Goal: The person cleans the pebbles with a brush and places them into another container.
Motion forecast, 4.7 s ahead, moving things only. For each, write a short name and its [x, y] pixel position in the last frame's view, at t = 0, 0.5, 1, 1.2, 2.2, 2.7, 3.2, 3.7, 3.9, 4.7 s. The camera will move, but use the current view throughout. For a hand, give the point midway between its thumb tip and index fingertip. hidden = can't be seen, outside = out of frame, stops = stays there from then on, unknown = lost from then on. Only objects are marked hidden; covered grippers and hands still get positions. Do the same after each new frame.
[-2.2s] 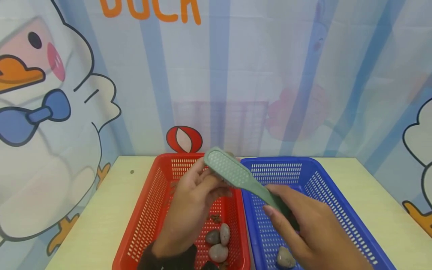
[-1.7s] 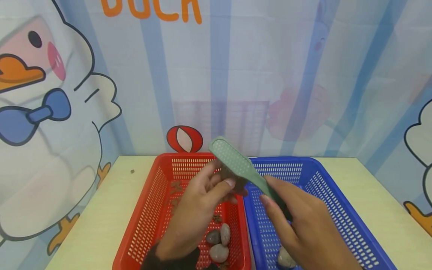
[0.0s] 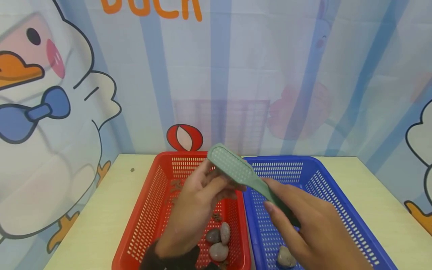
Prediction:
green brush: [252, 180] [267, 168] [254, 179] stops
right hand: [257, 189] [267, 177] [256, 188] [256, 187] [256, 188] [258, 191] [259, 189] [259, 190] [260, 187] [260, 184]

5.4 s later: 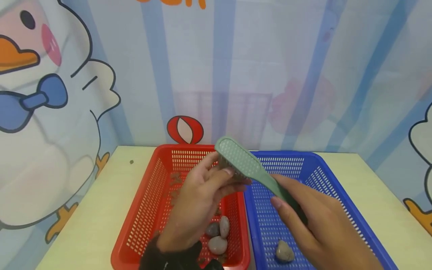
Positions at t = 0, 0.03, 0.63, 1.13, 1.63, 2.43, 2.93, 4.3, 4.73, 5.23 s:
green brush: [260, 173] [260, 173] [270, 168] [264, 172] [274, 168] [272, 167] [273, 169] [276, 165] [281, 169] [275, 167]
left hand: [232, 155] [232, 156] [233, 156] [233, 156] [234, 157] [238, 160] [232, 156] [239, 161] stops
right hand: [265, 183] [264, 183] [272, 180] [268, 180] [278, 179] [275, 179] [277, 179] [277, 176] [283, 178] [278, 177]

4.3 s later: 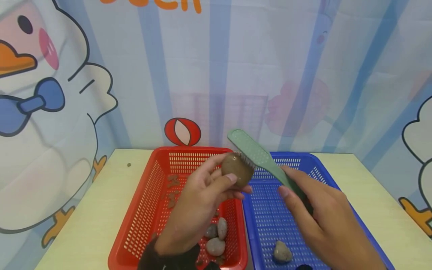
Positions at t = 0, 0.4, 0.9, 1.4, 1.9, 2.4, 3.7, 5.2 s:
green brush: [271, 165] [276, 168] [270, 167] [278, 164] [278, 162] [270, 164] [270, 166] [262, 173]

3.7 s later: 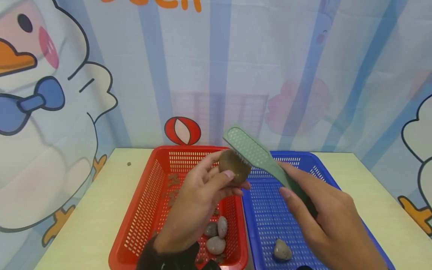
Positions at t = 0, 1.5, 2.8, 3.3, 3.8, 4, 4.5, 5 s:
green brush: [270, 164] [262, 172] [251, 167] [245, 173] [254, 167] [245, 173] [245, 173] [252, 169]
round brown pebble: [234, 167] [230, 168] [224, 164] [225, 158] [223, 162] [225, 159] [226, 157] [223, 162]
left hand: [232, 158] [230, 157] [224, 153] stops
right hand: [275, 173] [269, 176] [259, 173] [254, 178] [261, 174] [254, 176] [254, 177] [262, 172]

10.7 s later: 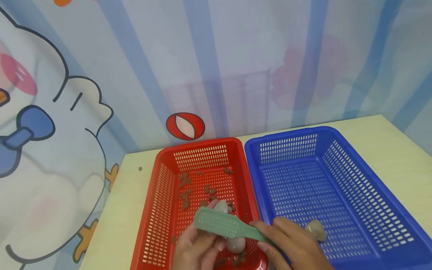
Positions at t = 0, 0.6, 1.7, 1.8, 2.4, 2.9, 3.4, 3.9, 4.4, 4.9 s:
green brush: [243, 229] [244, 229] [308, 193] [307, 193] [293, 197] [277, 212] [261, 239] [262, 220] [265, 213] [250, 241]
oblong grey pebble: [220, 210] [227, 214] [360, 264] stops
round light grey pebble: [236, 244] [236, 244] hidden hidden [241, 245] [239, 210] [231, 214] [224, 219] [221, 228] [226, 224]
left hand: [217, 208] [221, 209] [284, 243] [257, 233] [240, 236] [247, 206] [235, 209] [219, 205] stops
right hand: [252, 223] [256, 221] [314, 199] [314, 200] [300, 203] [288, 215] [271, 232] [271, 220] [270, 218] [260, 233]

